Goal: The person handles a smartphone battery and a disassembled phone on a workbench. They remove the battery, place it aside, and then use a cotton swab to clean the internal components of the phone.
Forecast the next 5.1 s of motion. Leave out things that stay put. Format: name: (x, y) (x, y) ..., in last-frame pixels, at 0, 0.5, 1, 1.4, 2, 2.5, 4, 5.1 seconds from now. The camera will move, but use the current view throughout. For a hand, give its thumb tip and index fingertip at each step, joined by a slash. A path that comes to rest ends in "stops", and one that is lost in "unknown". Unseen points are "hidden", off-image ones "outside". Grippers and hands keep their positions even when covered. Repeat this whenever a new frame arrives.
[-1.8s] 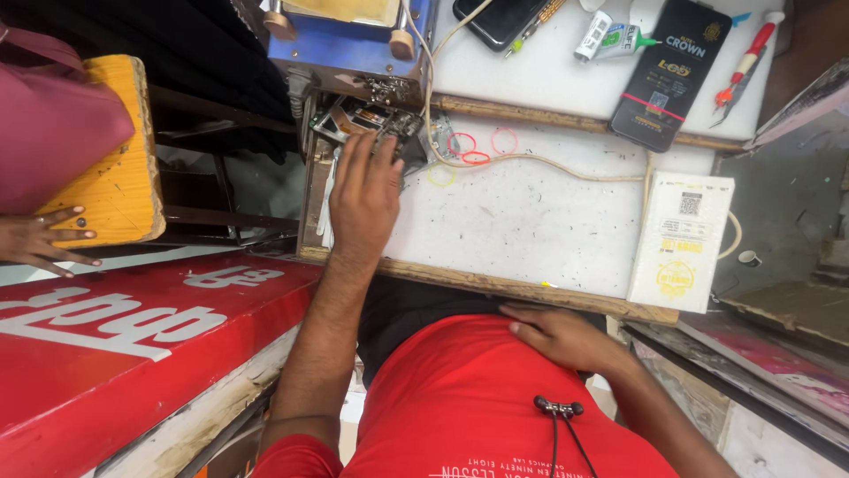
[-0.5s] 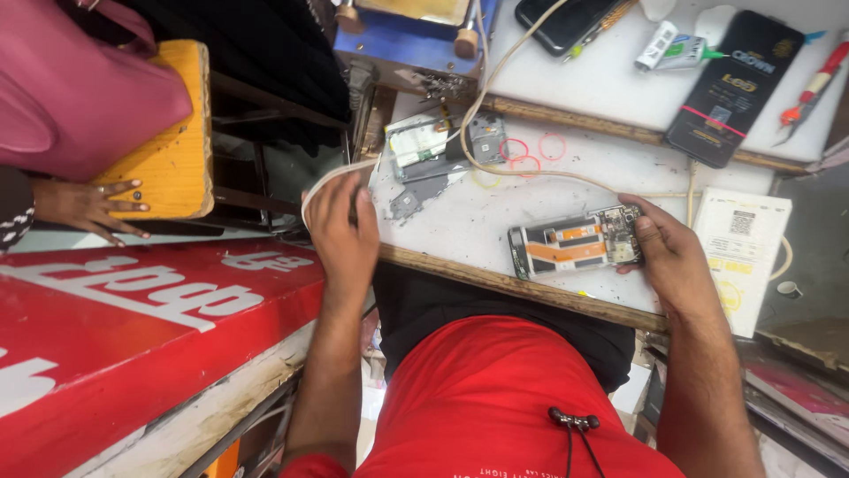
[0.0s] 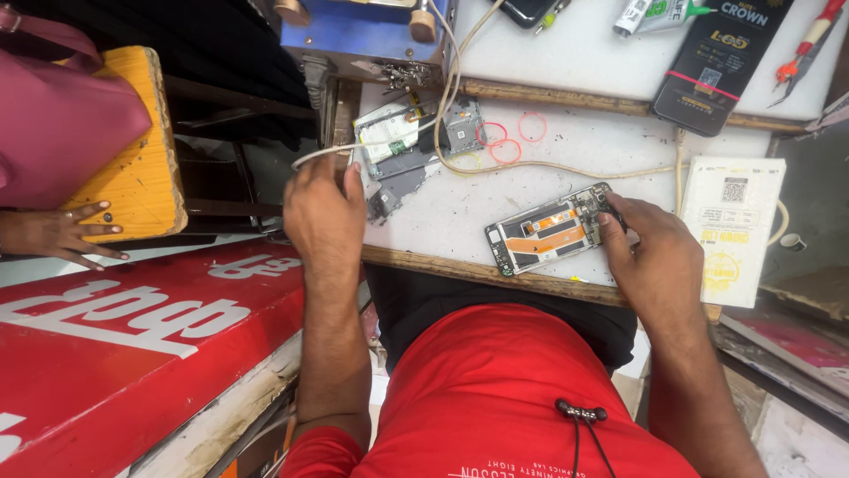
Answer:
phone battery with yellow edges: (389, 131) (389, 131) (389, 131) (389, 131) (395, 132) (443, 219) (476, 215) (556, 216)
grey phone midframe: (431, 142) (436, 145) (436, 176) stops
thick beige cable: (550, 165) (521, 166) (519, 135) (556, 66) (606, 105) stops
thin white charging cable: (348, 147) (332, 154) (359, 121) (367, 127) stops
left hand: (362, 172)/(332, 153) (433, 191)/(420, 121) (358, 156)/(359, 130) (381, 163)/(359, 136) (399, 160)/(383, 111) (400, 219)/(449, 194) (448, 226)/(474, 195) (541, 240)/(566, 211)
right hand: (606, 218)/(613, 194) (511, 192)/(508, 165) (534, 139)/(538, 132) (570, 76)/(576, 67) (581, 212)/(583, 195) (631, 238)/(628, 232) (526, 259)/(541, 210) (625, 228)/(618, 198)

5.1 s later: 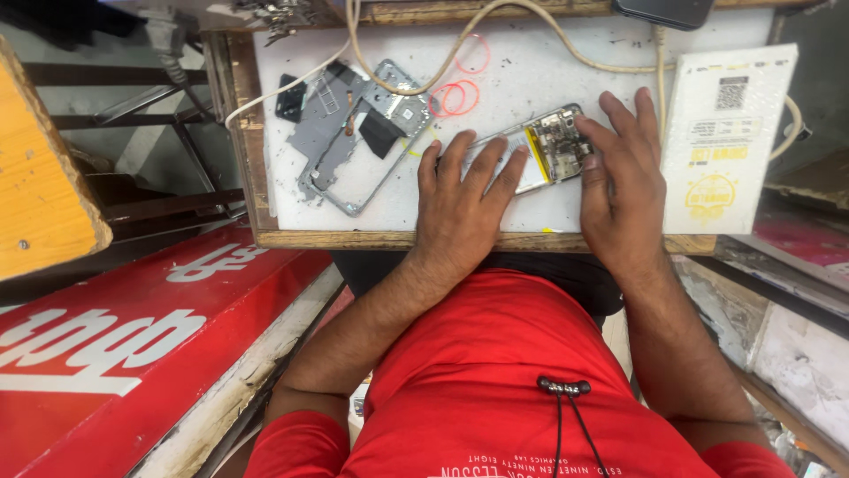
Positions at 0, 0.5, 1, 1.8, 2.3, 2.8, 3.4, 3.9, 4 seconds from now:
phone battery with yellow edges: (507, 163) (510, 162) (510, 161) (511, 163) (508, 159) (436, 173) (392, 160) (508, 171) (509, 168)
left hand: (499, 190)/(521, 153) (512, 205)/(524, 158) (499, 189)/(520, 163) (511, 209)/(505, 183) (493, 178)/(478, 170) (389, 160)/(403, 144) (370, 173)/(382, 131) (511, 205)/(528, 167) (514, 199)/(527, 158)
right hand: (594, 161)/(581, 127) (581, 197)/(567, 172) (570, 201)/(563, 183) (569, 198)/(566, 187) (548, 208)/(551, 184) (500, 235)/(494, 210) (508, 249)/(510, 205) (506, 262)/(512, 220) (506, 261)/(510, 219)

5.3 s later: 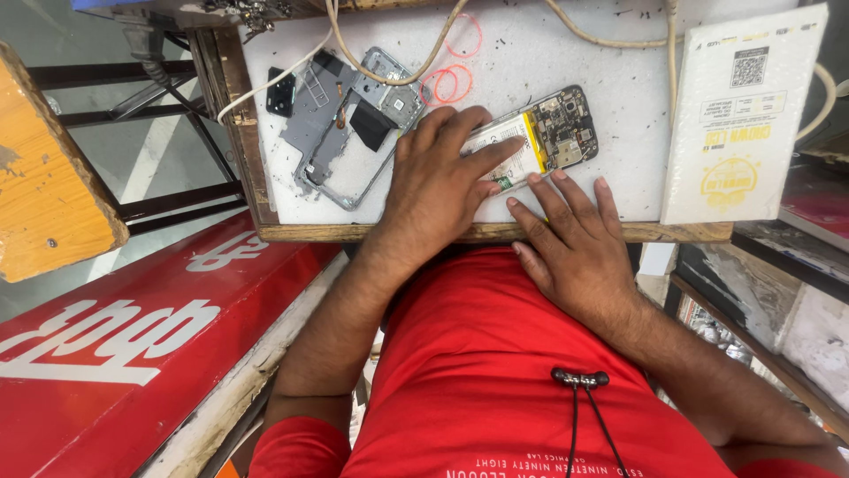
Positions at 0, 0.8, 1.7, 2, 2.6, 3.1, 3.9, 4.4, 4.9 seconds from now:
phone battery with yellow edges: (504, 153) (501, 158) (463, 148) (443, 126) (511, 103) (512, 157) (377, 173) (496, 150) (500, 151)
left hand: (501, 190)/(520, 144) (479, 207)/(482, 144) (403, 158)/(416, 156) (400, 154)/(402, 148) (297, 121)/(292, 106) (458, 188)/(458, 174) (366, 196)/(390, 131) (502, 182)/(517, 144) (510, 190)/(507, 135)
right hand: (518, 251)/(512, 206) (519, 248)/(513, 206) (499, 176)/(492, 134) (459, 156)/(453, 132) (522, 140)/(521, 116) (522, 187)/(518, 164) (508, 245)/(509, 199) (503, 249)/(515, 195) (511, 251)/(517, 196)

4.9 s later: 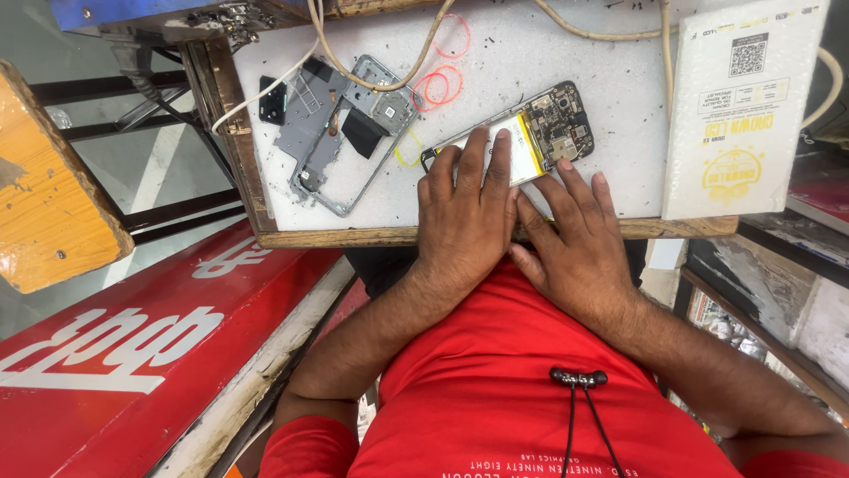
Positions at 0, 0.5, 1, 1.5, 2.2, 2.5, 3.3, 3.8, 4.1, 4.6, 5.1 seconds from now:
phone battery with yellow edges: (500, 151) (499, 148) (496, 149) (498, 151) (503, 147) (501, 147) (503, 143) (502, 145) (503, 141) (504, 134) (503, 147)
left hand: (511, 190)/(506, 135) (505, 194)/(507, 146) (483, 185)/(500, 146) (483, 191)/(492, 152) (487, 182)/(496, 147) (487, 189)/(494, 151) (489, 180)/(494, 134) (487, 181)/(498, 135) (487, 182)/(500, 137) (499, 195)/(504, 137) (499, 202)/(504, 144)
right hand: (514, 252)/(518, 196) (511, 252)/(519, 195) (528, 237)/(536, 183) (519, 238)/(525, 181) (523, 230)/(537, 174) (529, 211)/(562, 162) (532, 196)/(552, 149) (528, 198)/(549, 151) (534, 192)/(550, 151) (547, 182)/(567, 133) (574, 167)/(575, 127)

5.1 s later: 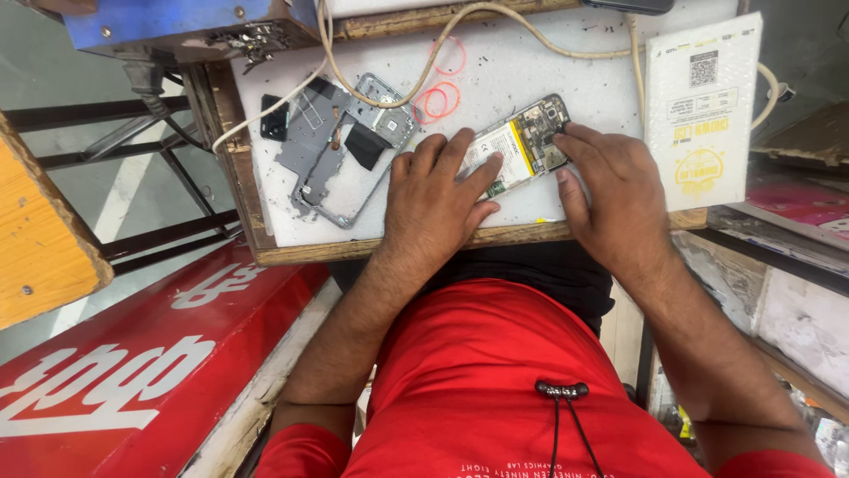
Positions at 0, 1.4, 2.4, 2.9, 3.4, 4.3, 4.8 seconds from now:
phone battery with yellow edges: (495, 159) (476, 149) stops
bunch of red and yellow rubber bands: (435, 102) (435, 102) (435, 82) (453, 53) (419, 131) (272, 226) (338, 174)
left hand: (494, 212)/(497, 157) (422, 236)/(411, 210) (427, 116)/(426, 110) (442, 72)/(440, 63) (417, 141)/(409, 131) (281, 221)/(272, 209) (359, 193)/(368, 174)
right hand: (564, 175)/(563, 138) (506, 226)/(506, 183) (656, 198)/(660, 176) (617, 206)/(611, 192) (622, 204)/(614, 191) (416, 93)/(418, 79) (423, 83)/(433, 72)

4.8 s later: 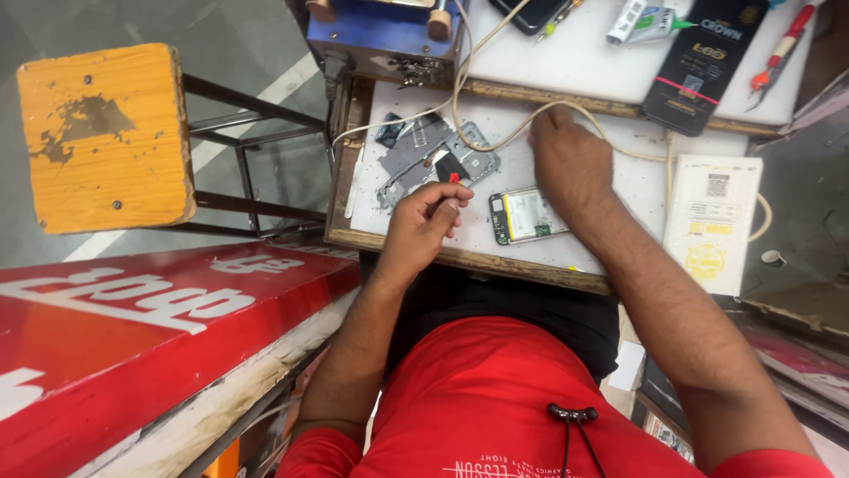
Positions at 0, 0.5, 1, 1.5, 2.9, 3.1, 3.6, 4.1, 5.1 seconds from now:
bunch of red and yellow rubber bands: (452, 182) (542, 204) outside (602, 19) stops
black Crown LCD screen: (704, 61) (704, 61) (704, 61) (704, 61) (704, 61) (704, 61) (704, 61) (704, 61) (729, 156)
left hand: (456, 204)/(468, 193) (543, 213)/(553, 197) (596, 39)/(610, 13) (393, 121)/(392, 96) (579, 242)/(595, 203) (576, 249)/(593, 206) (563, 235)/(569, 197) (511, 196)/(516, 174) (643, 187)/(658, 177)
right hand: (530, 143)/(539, 138) (558, 206)/(553, 209) (618, 225)/(599, 220) (659, 275)/(656, 263) (583, 257)/(595, 221) (582, 256)/(596, 223) (605, 262)/(622, 221) (671, 222)/(678, 200) (786, 171)/(727, 132)

